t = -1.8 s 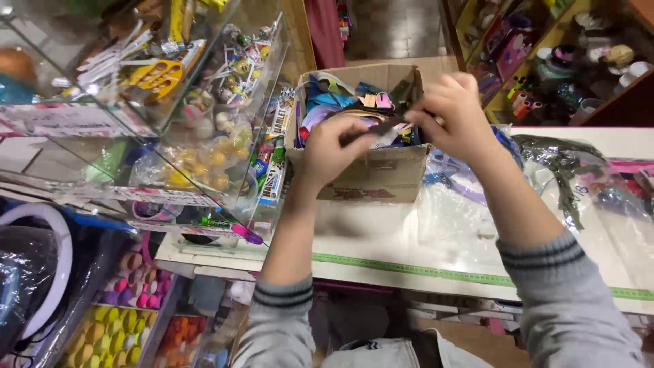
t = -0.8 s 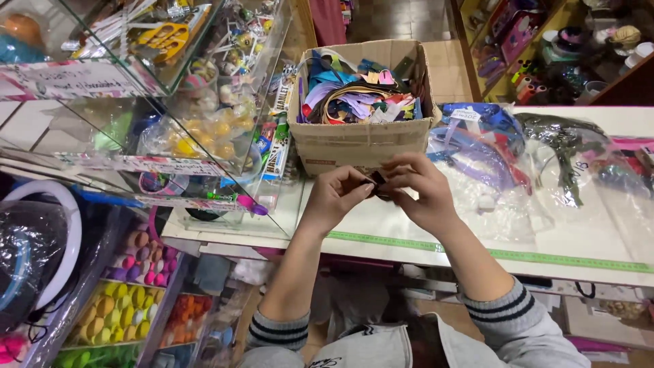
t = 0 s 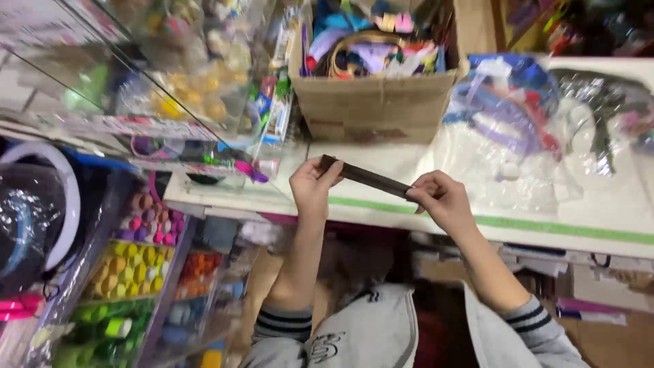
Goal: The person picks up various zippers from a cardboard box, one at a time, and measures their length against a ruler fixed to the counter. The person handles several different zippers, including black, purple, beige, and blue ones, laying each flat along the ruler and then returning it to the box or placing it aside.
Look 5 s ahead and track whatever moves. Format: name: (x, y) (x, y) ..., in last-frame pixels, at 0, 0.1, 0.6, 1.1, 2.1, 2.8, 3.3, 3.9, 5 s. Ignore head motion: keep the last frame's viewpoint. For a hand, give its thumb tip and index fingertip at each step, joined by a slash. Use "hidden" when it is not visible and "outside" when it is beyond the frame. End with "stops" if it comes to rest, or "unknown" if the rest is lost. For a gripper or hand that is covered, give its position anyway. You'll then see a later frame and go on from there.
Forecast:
dark brown zipper: (372, 179) (364, 190) (352, 196) (362, 193) stops
left hand: (340, 163)/(332, 161) (332, 176)/(324, 172) (300, 199)/(302, 186) (311, 203)/(306, 186) (322, 202)/(320, 185) (315, 202)/(311, 185) (315, 202)/(309, 184) (315, 205)/(310, 187) (314, 201)/(314, 190)
right hand: (409, 192)/(415, 186) (401, 198)/(405, 196) (396, 207)/(388, 198) (415, 203)/(409, 194) (416, 204)/(409, 193) (418, 204)/(410, 195) (418, 204)/(411, 195) (418, 205)/(411, 196) (412, 201)/(411, 199)

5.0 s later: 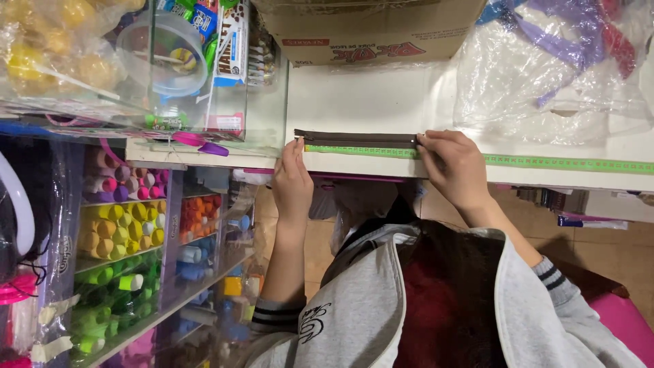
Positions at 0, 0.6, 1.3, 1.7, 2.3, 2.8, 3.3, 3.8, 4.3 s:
dark brown zipper: (359, 139) (366, 112) (537, 162) (519, 135) hidden hidden hidden (547, 101) (635, 134)
lavender zipper: hidden hidden hidden hidden hidden hidden hidden (517, 120) (578, 155)
left hand: (298, 156)/(297, 142) (322, 133)/(328, 131) (496, 179)/(507, 175) (499, 186)/(509, 173) (423, 160)/(432, 152) (432, 149)/(441, 146) (468, 170)/(476, 170) (504, 187)/(521, 167) (553, 240)/(542, 194)
right hand: (423, 147)/(421, 145) (404, 142)/(405, 139) (504, 181)/(516, 183) (524, 157)/(530, 154) (561, 123)/(554, 127) (552, 35)/(569, 9) (529, 49)/(532, 36) (552, 141)/(546, 137) (583, 166)/(597, 162)

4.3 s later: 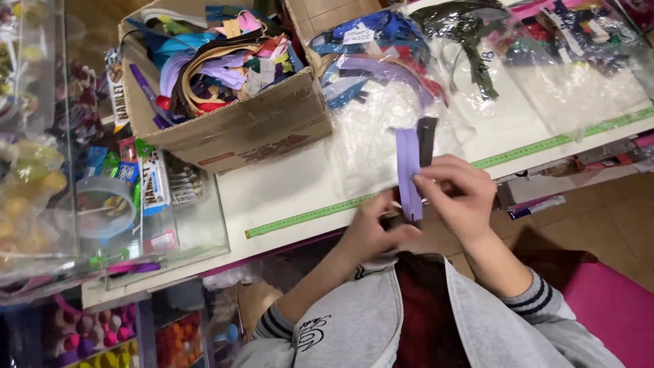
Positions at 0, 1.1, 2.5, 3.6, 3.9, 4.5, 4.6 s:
dark brown zipper: (425, 148) (325, 162) (335, 161) (294, 78) (416, 190) (386, 96) (383, 99)
lavender zipper: (408, 172) (336, 163) (312, 179) (280, 103) (424, 204) (384, 124) (401, 105)
left hand: (424, 236)/(409, 205) (333, 183)/(326, 177) (305, 133)/(300, 132) (211, 34)/(206, 58) (382, 190)/(381, 189) (403, 203)/(406, 185) (390, 207)/(395, 193)
right hand: (412, 178)/(416, 172) (352, 154)/(344, 152) (305, 138)/(309, 139) (333, 136)/(319, 122) (464, 183)/(449, 187) (407, 105)/(408, 90) (402, 110)/(407, 83)

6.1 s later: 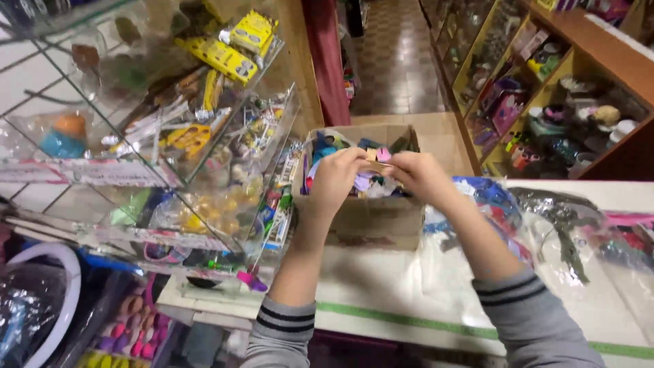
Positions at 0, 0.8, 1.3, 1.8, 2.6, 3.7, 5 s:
beige zipper: (376, 165) (374, 256) (350, 308) (350, 295) (354, 298) (357, 299) (408, 308)
left hand: (366, 160)/(367, 160) (326, 253)/(321, 246) (310, 303)/(305, 293) (300, 306)/(307, 293) (307, 308)/(318, 293) (307, 308)/(319, 296) (411, 339)/(414, 336)
right hand: (386, 172)/(391, 173) (425, 258)/(429, 264) (389, 307)/(391, 298) (392, 299)/(393, 297) (394, 300)/(394, 299) (415, 306)/(401, 307) (417, 318)/(417, 319)

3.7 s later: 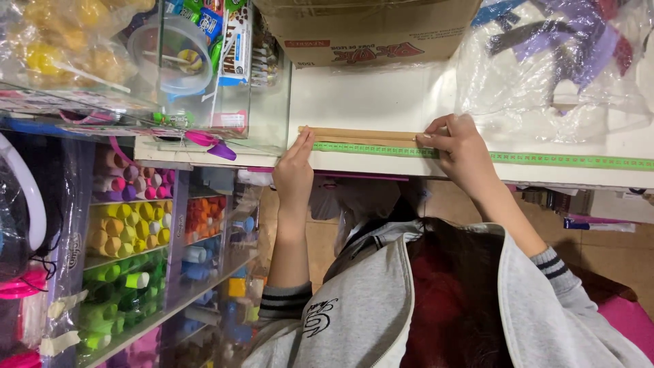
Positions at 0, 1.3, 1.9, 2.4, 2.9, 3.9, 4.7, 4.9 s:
beige zipper: (363, 136) (429, 144) (530, 27) (515, 42) stops
second dark brown zipper: hidden hidden outside outside outside outside outside (407, 44)
left hand: (302, 151)/(314, 136) (429, 176)/(433, 173) (493, 132)/(466, 91) (359, 18)/(347, 0) outside outside outside (316, 68)/(318, 68)
right hand: (440, 139)/(420, 142) (443, 159)/(443, 159) (536, 40)/(577, 5) (513, 122)/(504, 116) outside outside outside (509, 5)/outside

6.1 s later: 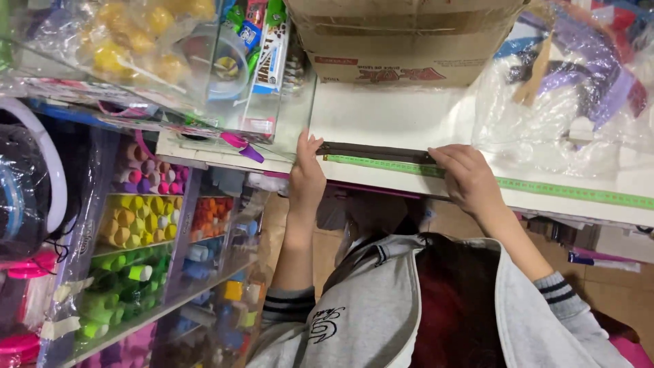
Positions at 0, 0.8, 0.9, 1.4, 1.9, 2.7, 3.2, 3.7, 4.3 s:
second dark brown zipper: (375, 152) (381, 151) (380, 152) (432, 161) (554, 151) (556, 125) stops
left hand: (312, 159)/(303, 130) (324, 154)/(324, 143) (325, 150)/(325, 141) (424, 177)/(441, 182) (552, 189)/(564, 186) (392, 27)/outside (382, 27)/outside (381, 35)/outside (374, 41)/(380, 2)
right hand: (453, 163)/(428, 154) (447, 161)/(432, 153) (440, 159)/(430, 152) (428, 181)/(423, 160) (574, 192)/(564, 195) outside outside outside outside

